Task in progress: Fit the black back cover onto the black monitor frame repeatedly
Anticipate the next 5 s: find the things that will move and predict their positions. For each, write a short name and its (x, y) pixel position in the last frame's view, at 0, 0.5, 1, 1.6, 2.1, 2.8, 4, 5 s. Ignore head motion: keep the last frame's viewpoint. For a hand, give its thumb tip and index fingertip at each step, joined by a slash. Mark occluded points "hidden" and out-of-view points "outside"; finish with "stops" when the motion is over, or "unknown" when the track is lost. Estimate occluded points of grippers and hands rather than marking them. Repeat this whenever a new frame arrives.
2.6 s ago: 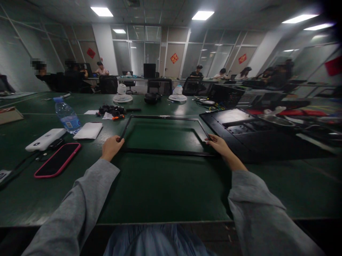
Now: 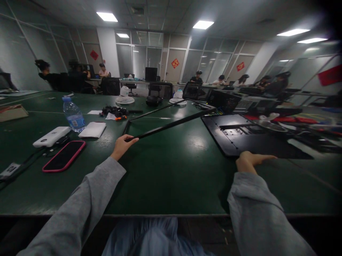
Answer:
black rectangular monitor frame: (168, 118) (165, 107) (169, 106) (175, 126) (169, 128) (169, 132) (167, 133) (165, 134)
left hand: (138, 139)/(133, 139) (136, 135)/(132, 136) (135, 135)/(131, 135) (143, 142)/(138, 139) (141, 144)/(137, 140) (141, 144)/(138, 141) (127, 137)/(126, 134) (126, 134)/(123, 139)

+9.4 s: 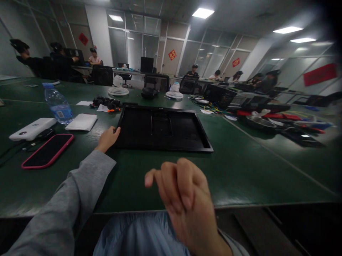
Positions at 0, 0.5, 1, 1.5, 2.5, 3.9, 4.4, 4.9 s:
black rectangular monitor frame: (161, 128) (163, 128) (161, 127) (160, 127) (161, 126) hidden (250, 114) (186, 104)
black monitor back cover: (161, 128) (162, 128) (160, 128) (159, 127) (160, 126) (238, 130) stops
left hand: (119, 128)/(116, 131) (120, 128)/(117, 131) (118, 127)/(116, 131) (112, 127)/(111, 129) (111, 127)/(110, 134) (112, 127)/(111, 135) (113, 128)/(111, 135) (112, 122)/(105, 119)

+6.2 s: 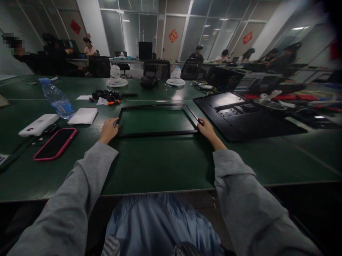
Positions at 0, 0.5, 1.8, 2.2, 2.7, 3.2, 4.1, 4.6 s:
left hand: (118, 125)/(120, 119) (116, 126)/(119, 119) (116, 126)/(120, 121) (117, 126)/(114, 120) (117, 125)/(116, 122) (117, 125)/(116, 122) (117, 125)/(116, 122) (133, 128)/(132, 125)

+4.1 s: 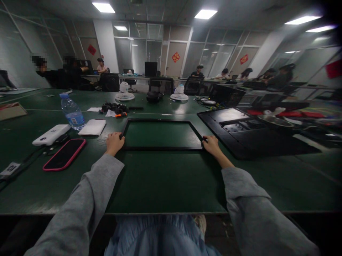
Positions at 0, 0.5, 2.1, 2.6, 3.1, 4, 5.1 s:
black rectangular monitor frame: (161, 134) (164, 133) (171, 106) (162, 95) (168, 98) (173, 125) (171, 128)
black monitor back cover: (250, 132) (250, 132) (249, 130) (218, 126) (191, 122) (171, 127) (171, 127)
left hand: (123, 137)/(122, 134) (139, 141)/(137, 137) (137, 132)/(134, 132) (133, 129)/(130, 129) (134, 130)/(130, 129) (142, 141)/(139, 138) (142, 139)/(138, 142)
right hand: (203, 141)/(201, 137) (206, 141)/(204, 136) (252, 141)/(266, 133) unknown

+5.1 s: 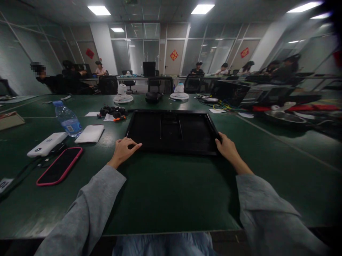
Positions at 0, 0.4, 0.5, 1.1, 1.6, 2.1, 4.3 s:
black rectangular monitor frame: (172, 131) (172, 131) (172, 131) (172, 130) (173, 132) (173, 132) (165, 132)
black monitor back cover: (172, 131) (172, 131) (172, 131) (172, 130) (173, 132) (173, 132) (165, 132)
left hand: (141, 145)/(138, 148) (142, 145)/(138, 148) (142, 146)/(138, 149) (127, 139)/(127, 137) (129, 141)/(129, 138) (130, 141)/(129, 137) (124, 137)/(121, 138)

